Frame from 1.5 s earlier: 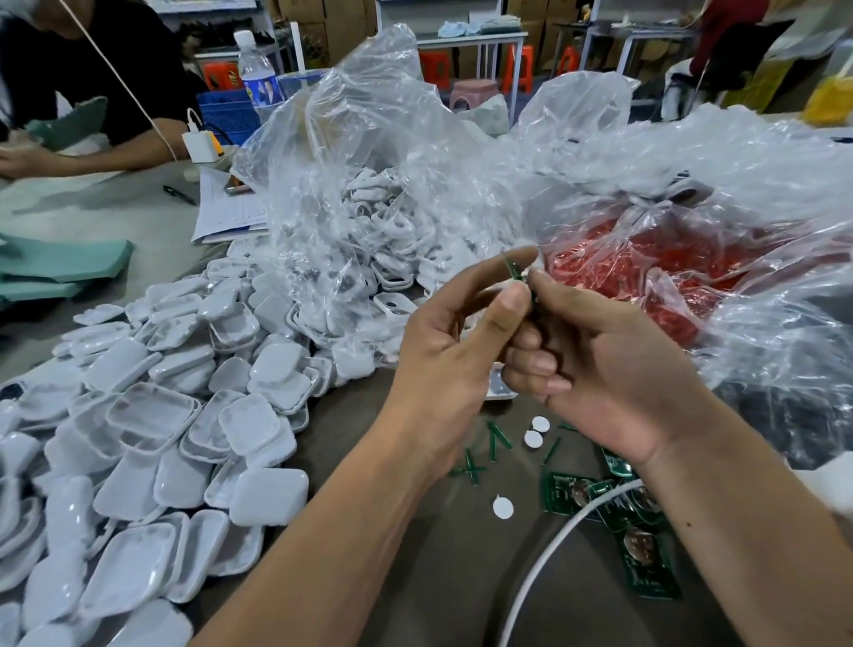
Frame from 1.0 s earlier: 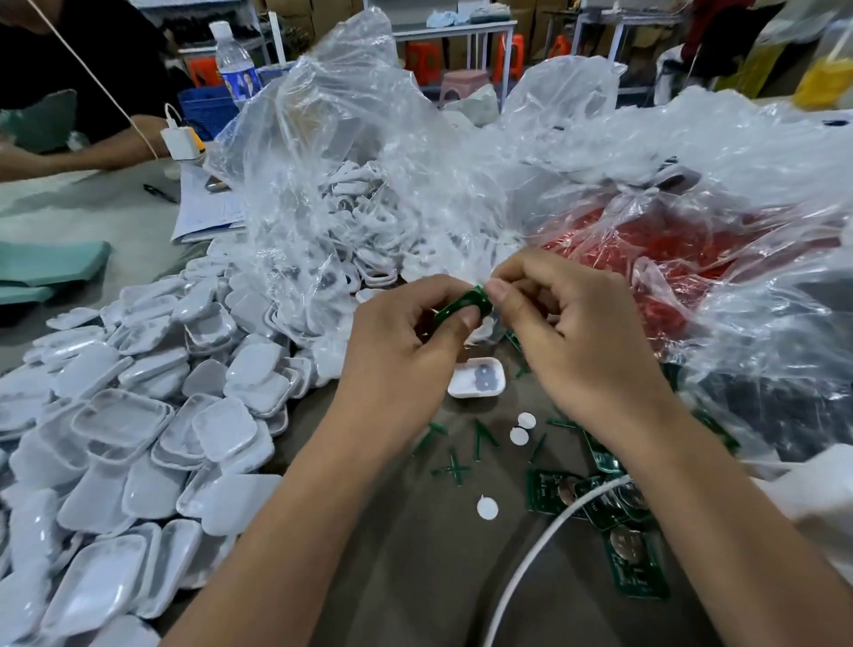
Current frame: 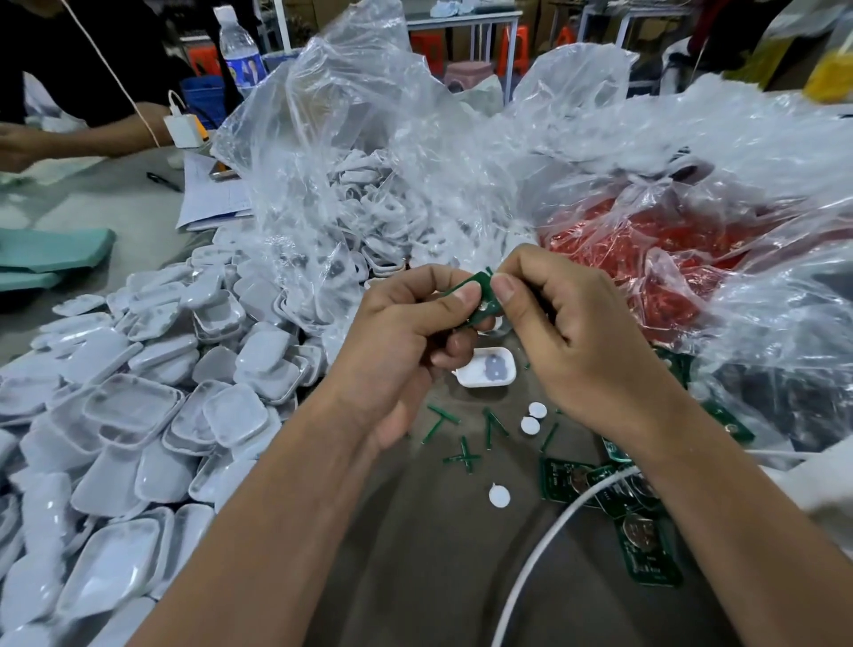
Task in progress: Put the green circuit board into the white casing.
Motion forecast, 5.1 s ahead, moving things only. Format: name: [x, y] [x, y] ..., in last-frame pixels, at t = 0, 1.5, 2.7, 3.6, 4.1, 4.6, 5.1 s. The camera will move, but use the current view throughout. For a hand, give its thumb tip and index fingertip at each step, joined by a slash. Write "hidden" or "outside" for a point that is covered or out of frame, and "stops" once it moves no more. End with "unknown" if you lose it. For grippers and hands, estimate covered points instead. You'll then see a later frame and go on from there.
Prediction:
green circuit board: [476, 296] [470, 313] [432, 278] [484, 296] [502, 308] [500, 297] [515, 308]
thin green board edge strip: hidden [501, 316] [471, 424] [450, 440] stops
left hand: [480, 298]/[482, 301] [478, 315]/[481, 315] [412, 273]/[420, 279] [473, 309]/[480, 288] [504, 345]/[509, 290] [505, 325]/[486, 272] [491, 396]/[474, 351]
right hand: [498, 279]/[503, 315] [480, 336]/[514, 340] [455, 453]/[454, 436] [518, 276]/[505, 304] [513, 298]/[518, 281] [513, 290]/[507, 277] [528, 300]/[532, 295]

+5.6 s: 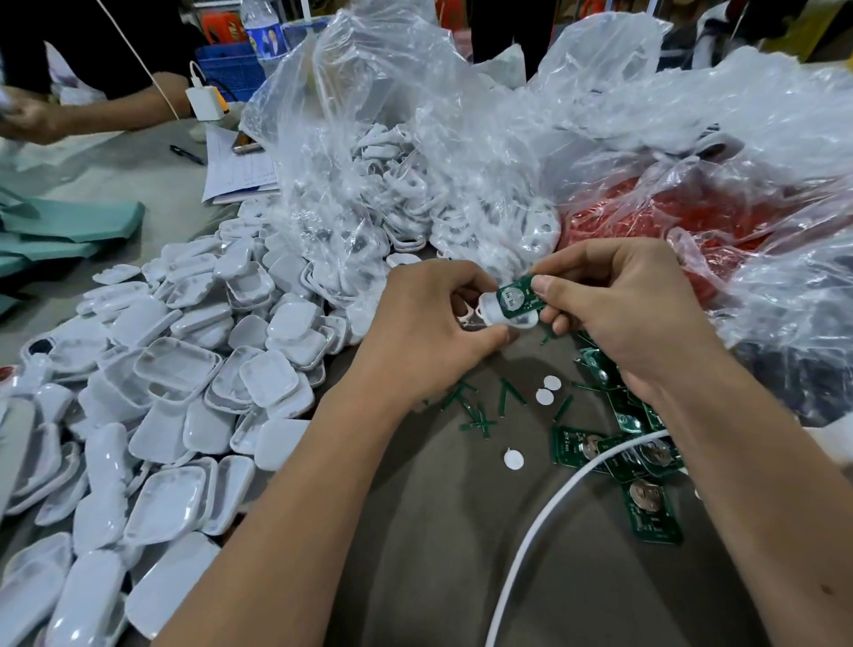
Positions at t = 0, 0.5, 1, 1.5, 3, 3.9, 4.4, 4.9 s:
green circuit board: [520, 296] [519, 295] [511, 296] [516, 300] [515, 258] [515, 262] [513, 263] [511, 270]
white casing with loop: [505, 311] [508, 304] [502, 301] [511, 303] [512, 253] [517, 258] [515, 264] [509, 270]
left hand: [510, 328]/[499, 301] [528, 320]/[508, 291] [527, 317]/[507, 288] [528, 319]/[510, 289] [521, 289]/[529, 233] [522, 291]/[531, 244] [521, 288]/[533, 246] [485, 242]/[531, 267]
right hand: [535, 285]/[534, 279] [537, 282]/[537, 277] [510, 287]/[529, 277] [512, 294]/[525, 283] [527, 263]/[532, 248] [520, 272]/[530, 260] [515, 279]/[531, 264] [526, 255]/[534, 244]

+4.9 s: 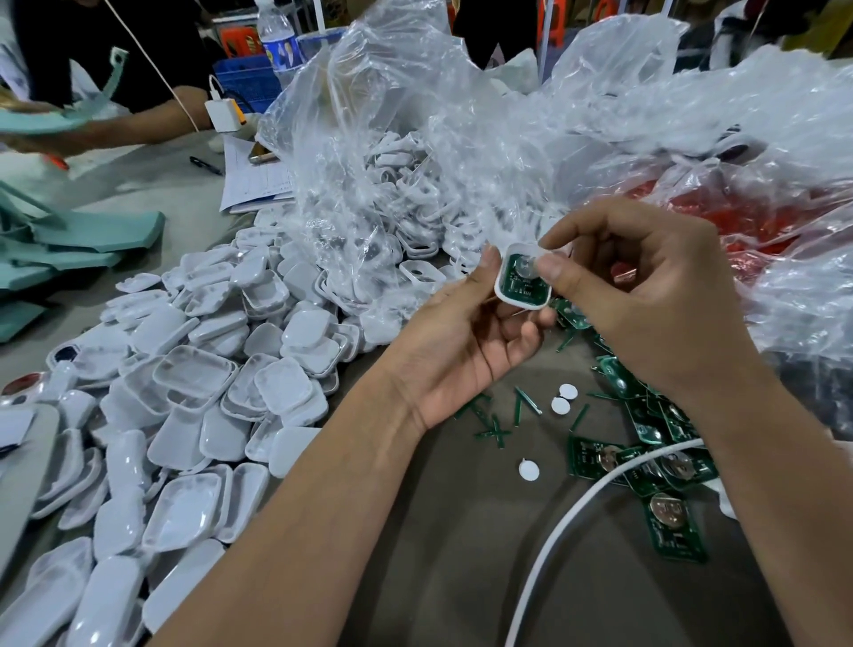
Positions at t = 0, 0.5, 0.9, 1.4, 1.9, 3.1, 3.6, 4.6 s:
green circuit board: [525, 277] [525, 283] [524, 282] [524, 281] [525, 284] [522, 274] [519, 281] [505, 260]
white casing with loop: [524, 279] [524, 283] [524, 282] [524, 281] [525, 284] [522, 273] [519, 279] [500, 260]
left hand: [499, 249]/[546, 274] [506, 256]/[541, 279] [507, 259]/[541, 276] [500, 259]/[539, 270] [503, 260]/[548, 271] [509, 257]/[552, 259] [503, 267]/[534, 270] [514, 274]/[518, 238]
right hand: [541, 262]/[549, 250] [525, 282]/[536, 262] [527, 281]/[538, 263] [526, 281]/[543, 266] [528, 283]/[542, 268] [527, 272]/[550, 247] [520, 282]/[537, 272] [528, 275]/[512, 259]

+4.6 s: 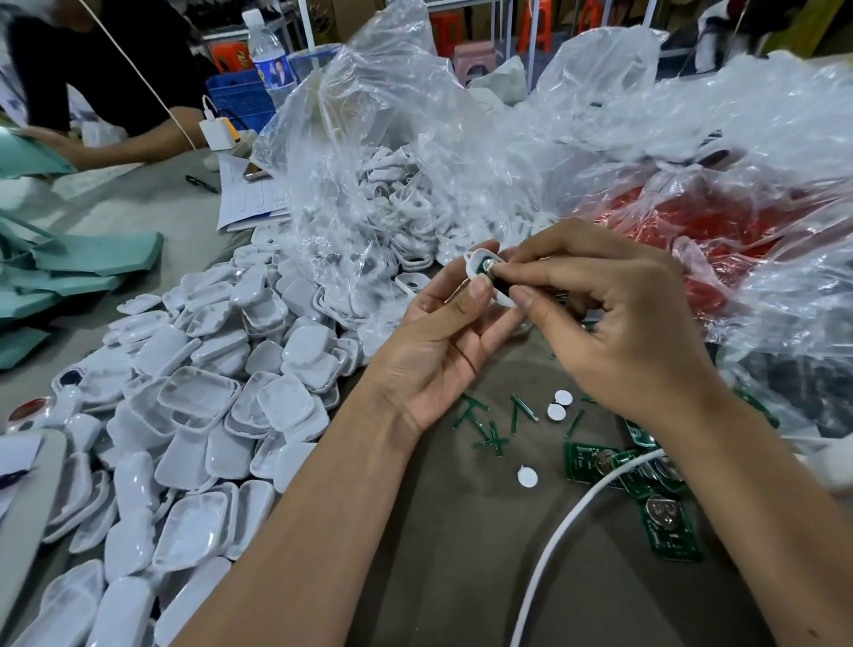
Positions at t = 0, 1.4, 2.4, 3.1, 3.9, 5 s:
green circuit board: [496, 273] [499, 273] [492, 263] [507, 283] [513, 289] [515, 293]
white casing with loop: [490, 273] [497, 275] [489, 263] [507, 280] [513, 288] [513, 291]
left hand: [504, 288]/[508, 251] [515, 313]/[502, 249] [485, 268]/[497, 240] [490, 269]/[530, 270] [496, 268]/[531, 282] [493, 264]/[532, 283]
right hand: [518, 287]/[503, 272] [530, 259]/[512, 254] [533, 255]/[504, 259] [513, 283]/[519, 256] [517, 288]/[530, 270] [516, 291]/[529, 271]

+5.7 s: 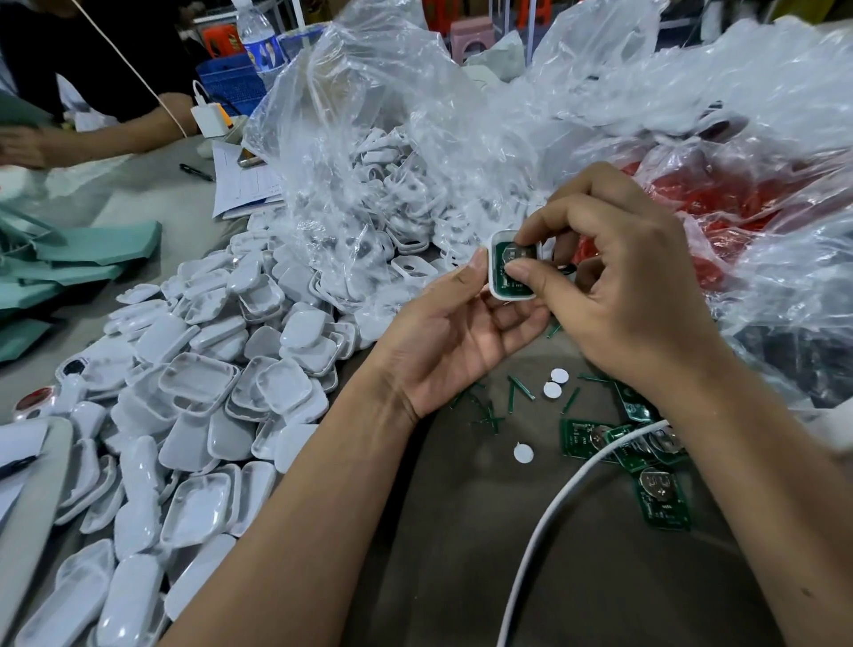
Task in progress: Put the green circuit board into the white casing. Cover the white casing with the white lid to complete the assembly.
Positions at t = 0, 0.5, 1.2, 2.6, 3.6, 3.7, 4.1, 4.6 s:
green circuit board: [513, 267] [515, 265] [514, 265] [527, 268] [514, 267] [494, 254] [249, 194] [311, 196]
white casing with loop: [512, 265] [513, 263] [514, 264] [525, 266] [513, 265] [493, 254] [251, 199] [312, 200]
white lid: [284, 386] [284, 386] [284, 386] [284, 386] [284, 386] [284, 386] [284, 386] [419, 274]
left hand: [491, 261]/[529, 261] [491, 257]/[529, 264] [489, 261]/[527, 263] [502, 267]/[539, 250] [484, 255]/[521, 246] [469, 248]/[502, 241] [213, 198]/[268, 193] [285, 201]/[329, 188]
right hand: [512, 268]/[525, 251] [515, 265]/[531, 247] [508, 268]/[532, 225] [532, 264]/[530, 218] [515, 257]/[511, 230] [491, 238]/[489, 219] [303, 370]/[303, 353] [429, 260]/[424, 277]

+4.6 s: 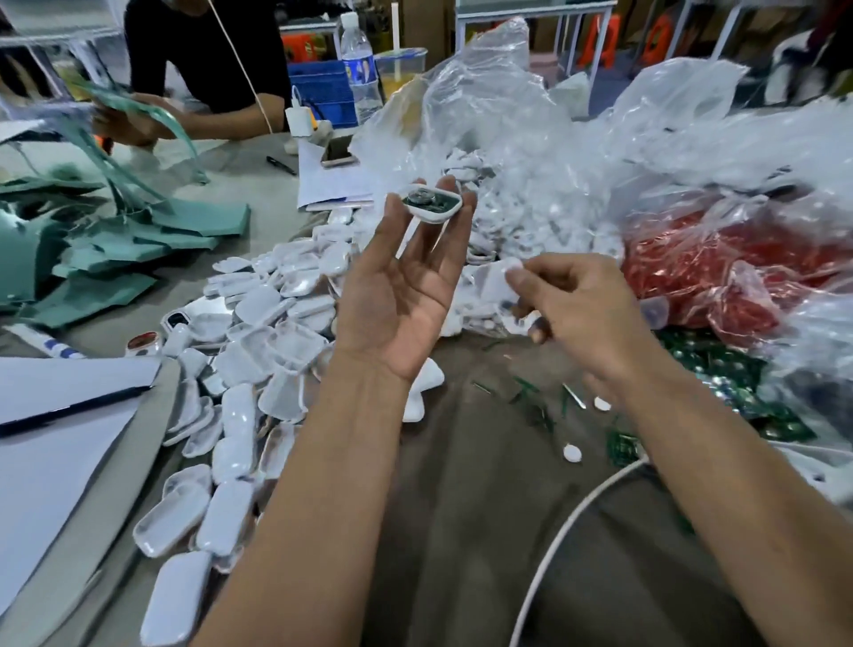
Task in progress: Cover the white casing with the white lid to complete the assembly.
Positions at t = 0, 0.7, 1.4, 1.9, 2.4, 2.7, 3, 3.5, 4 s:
green circuit board: [431, 201] [540, 254] [567, 257] [553, 259] [555, 266] [559, 269] stops
white casing with loop: [431, 205] [536, 255] [563, 258] [554, 258] [554, 265] [557, 269] [556, 273] stops
white lid: [498, 282] [610, 255] [616, 262] [619, 254] [617, 268] [622, 262] [619, 265] [615, 260] [601, 251]
left hand: [412, 203]/[444, 197] [532, 266]/[534, 241] [569, 288]/[565, 236] [566, 287]/[557, 234] [568, 302]/[564, 240] [571, 300]/[571, 241] [567, 301]/[570, 244] [569, 297]/[566, 250] [561, 297]/[558, 257]
right hand: [509, 270]/[503, 285] [625, 248]/[606, 236] [628, 252]/[596, 242] [600, 273]/[569, 245] [566, 273]/[571, 259] [566, 275]/[573, 254] [562, 279]/[569, 261] [624, 239]/[598, 243] [614, 250]/[608, 227]

